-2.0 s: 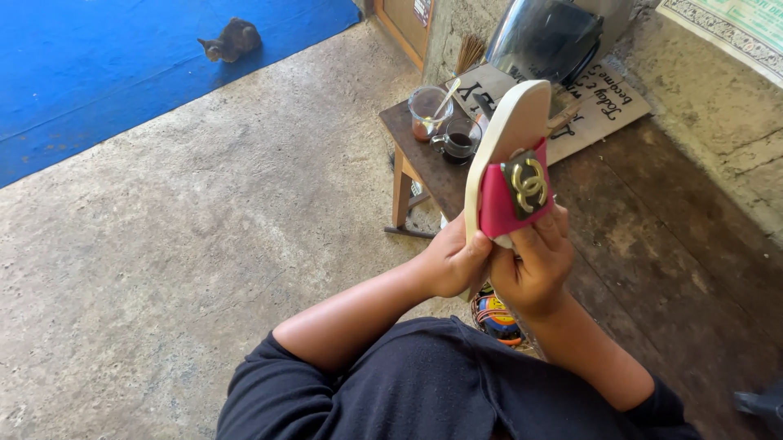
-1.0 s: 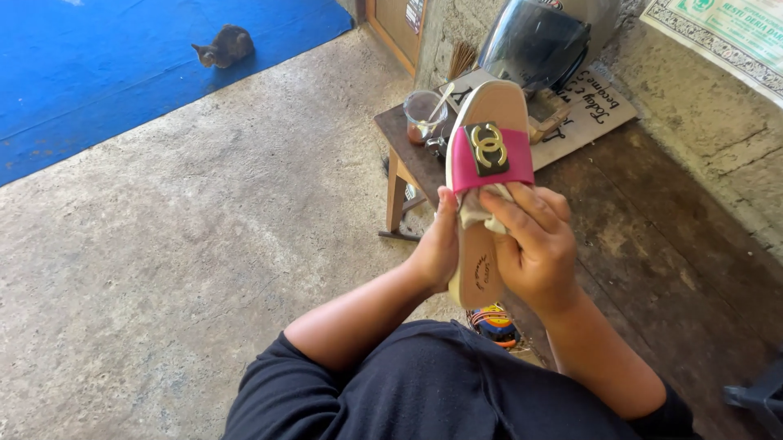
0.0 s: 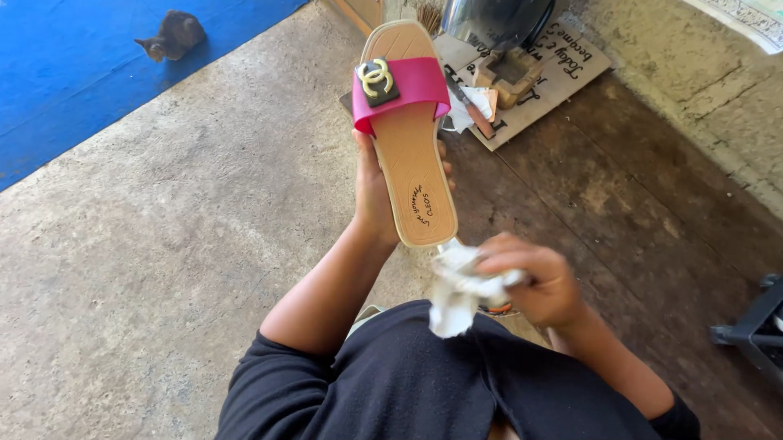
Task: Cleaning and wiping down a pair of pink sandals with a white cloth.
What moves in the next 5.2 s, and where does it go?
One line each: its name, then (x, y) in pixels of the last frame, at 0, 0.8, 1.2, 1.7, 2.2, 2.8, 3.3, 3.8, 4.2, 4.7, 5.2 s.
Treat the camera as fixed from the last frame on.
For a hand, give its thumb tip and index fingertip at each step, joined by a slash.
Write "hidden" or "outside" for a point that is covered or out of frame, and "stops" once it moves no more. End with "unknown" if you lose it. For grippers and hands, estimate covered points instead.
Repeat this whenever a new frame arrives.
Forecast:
pink-strapped sandal with gold logo: (406, 132) (491, 269) (467, 325) (480, 269) (461, 243) (475, 247) (481, 209) (499, 206) (534, 208) (550, 202) (483, 168)
white cloth: (462, 286) (533, 192) (512, 245) (547, 217) (509, 228) (526, 208) (562, 219) (500, 264) (552, 250) (582, 154) (540, 289)
left hand: (354, 131)/(432, 129) (463, 271)/(520, 249) (474, 277)/(532, 268) (445, 259)/(510, 236) (443, 221)/(499, 203) (448, 220)/(504, 208) (453, 194)/(491, 170) (474, 185)/(524, 176) (519, 192)/(560, 196) (536, 193)/(576, 177) (414, 142)/(521, 113)
right hand: (496, 283)/(486, 265) (537, 218)/(534, 196) (555, 250)/(552, 226) (537, 228)/(538, 215) (531, 258)/(552, 221) (552, 227)/(554, 197) (552, 238)/(556, 211) (512, 268)/(515, 234) (538, 236)/(546, 204) (532, 222)/(529, 204) (553, 268)/(545, 234)

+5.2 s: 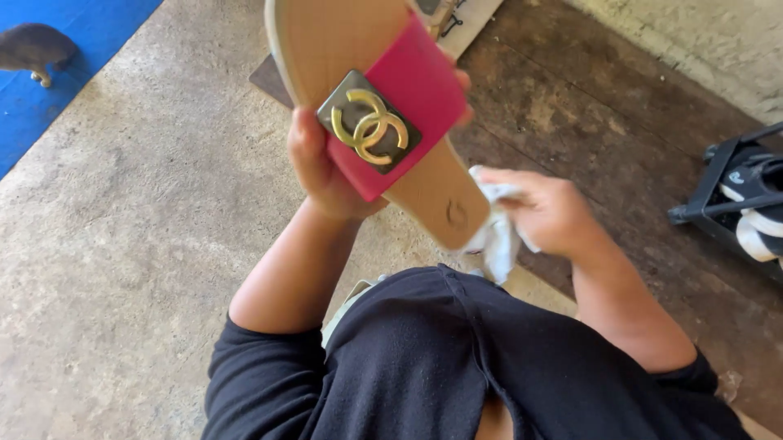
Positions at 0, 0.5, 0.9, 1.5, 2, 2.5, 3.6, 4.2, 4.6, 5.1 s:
pink-strapped sandal with gold logo: (394, 122) (445, 184) (441, 196) (464, 189) (490, 182) (493, 185) (477, 175) (467, 213) (471, 207) (530, 228)
white cloth: (498, 226) (460, 179) (546, 141) (529, 62) (561, 71) (532, 100) (477, 249) (503, 200) (550, 200) (617, 203)
left hand: (308, 114)/(417, 53) (388, 134)/(458, 144) (389, 139)/(438, 140) (450, 185)/(424, 133) (491, 203)/(478, 117) (485, 204)/(477, 149) (453, 175)/(466, 131) (438, 178)/(462, 152) (451, 178)/(447, 128) (541, 241)/(524, 170)
right hand: (504, 203)/(489, 172) (454, 218)/(452, 187) (565, 145)/(548, 142) (544, 116)/(488, 50) (516, 127)/(529, 78) (510, 152)/(519, 108) (484, 259)/(480, 225) (488, 220)/(499, 193) (563, 203)/(564, 185) (627, 219)/(631, 195)

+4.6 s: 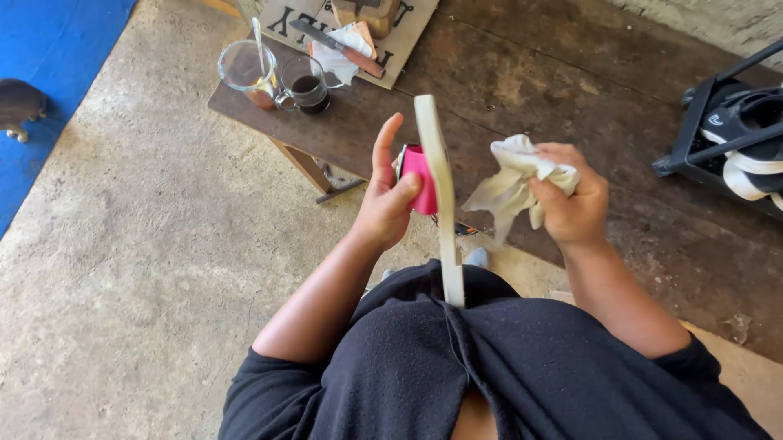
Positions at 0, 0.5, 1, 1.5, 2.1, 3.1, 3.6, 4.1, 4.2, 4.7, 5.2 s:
pink-strapped sandal with gold logo: (440, 202) (500, 213) (602, 239) (652, 278) (586, 262) (630, 213) (619, 204) (658, 202) (661, 198) (700, 216) (713, 211)
white cloth: (520, 180) (582, 174) (706, 207) (710, 219) (683, 265) (649, 200) (663, 147) (681, 192) (668, 219) (670, 205) (779, 169)
left hand: (414, 177)/(405, 126) (512, 226)/(485, 156) (623, 256)/(590, 183) (675, 297)/(645, 221) (576, 250)/(552, 239) (595, 278)/(601, 223) (562, 238)/(575, 192) (635, 316)/(617, 227) (624, 316)/(617, 226) (645, 321)/(636, 234) (651, 330)/(635, 218)
right hand: (533, 181)/(531, 163) (594, 188)/(594, 164) (715, 222)/(711, 194) (691, 242)/(701, 217) (695, 266)/(692, 262) (635, 215)/(634, 194) (644, 155)/(651, 138) (659, 237)/(661, 199) (658, 249)/(652, 222) (659, 240)/(654, 219) (745, 187)/(773, 163)

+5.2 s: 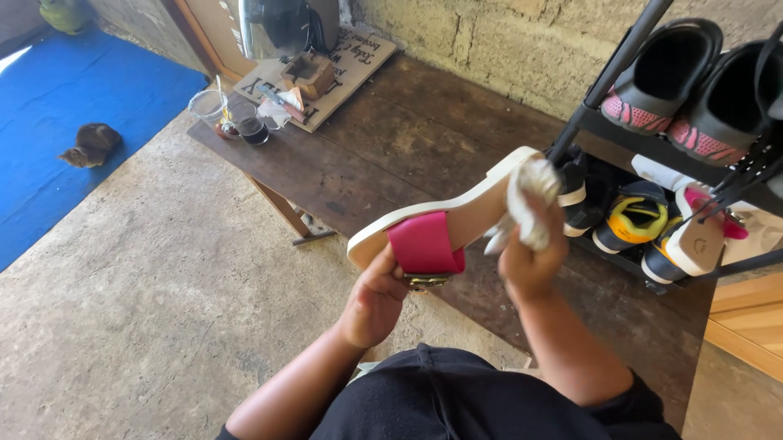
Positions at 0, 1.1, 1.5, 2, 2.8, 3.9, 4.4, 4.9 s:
pink-strapped sandal with gold logo: (445, 222) (456, 260) (427, 212) (402, 247) (389, 247) (453, 237) (536, 261) (508, 216)
white cloth: (529, 205) (576, 205) (512, 262) (471, 309) (413, 316) (466, 293) (525, 314) (475, 273)
left hand: (361, 297)/(412, 231) (367, 320)/(415, 267) (398, 246)/(389, 199) (355, 301)/(395, 210) (355, 247)/(407, 217) (417, 240)/(471, 224) (501, 253)/(562, 258) (467, 200)/(534, 208)
right hand: (514, 221)/(516, 198) (567, 237)/(593, 208) (502, 251)/(498, 227) (468, 282)/(449, 263) (406, 328)/(421, 289) (462, 327)/(476, 293) (529, 303)/(545, 269) (475, 270)/(487, 235)

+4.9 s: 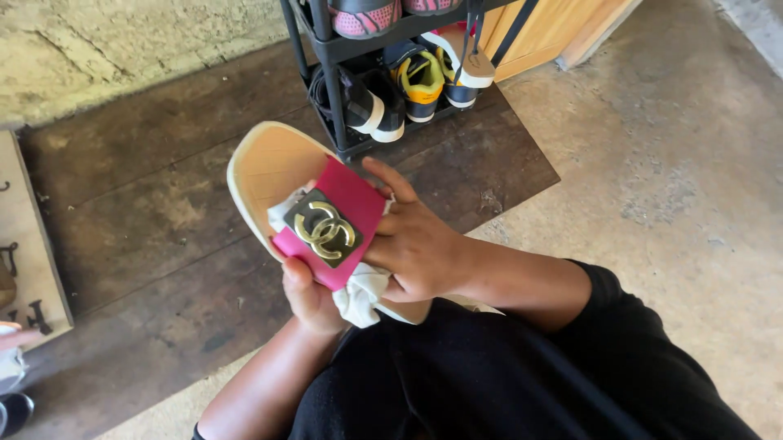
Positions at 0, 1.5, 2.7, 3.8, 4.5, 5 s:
pink-strapped sandal with gold logo: (330, 226) (188, 289) (243, 296) (472, 216) (498, 119) (442, 159)
white cloth: (362, 291) (227, 402) (233, 401) (523, 271) (570, 216) (523, 145)
left hand: (285, 269)/(335, 186) (127, 346)/(199, 230) (142, 337)/(225, 240) (438, 233)/(480, 181) (444, 126)/(495, 86) (368, 160)/(435, 104)
right hand: (357, 285)/(330, 253) (306, 369)/(261, 318) (266, 367)/(226, 317) (461, 273)/(459, 230) (524, 253)/(519, 216) (508, 146)/(495, 139)

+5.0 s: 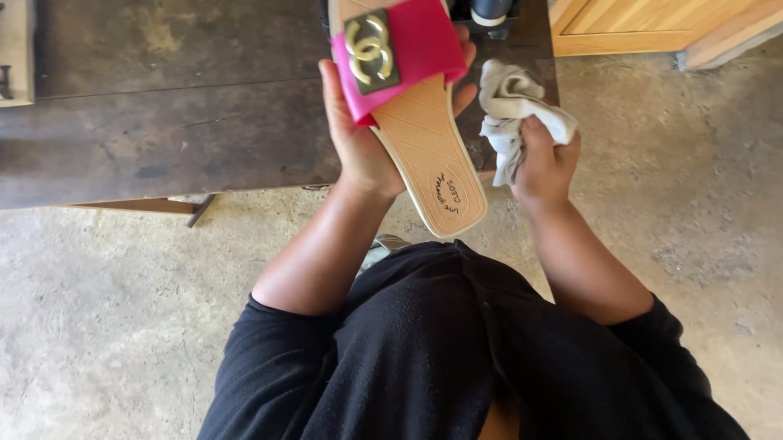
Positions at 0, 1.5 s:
pink-strapped sandal with gold logo: (407, 98) (449, 59)
white cloth: (516, 116) (261, 83)
left hand: (311, 65)/(422, 23) (276, 153)/(281, 133)
right hand: (530, 121)/(518, 106) (459, 73)/(462, 64)

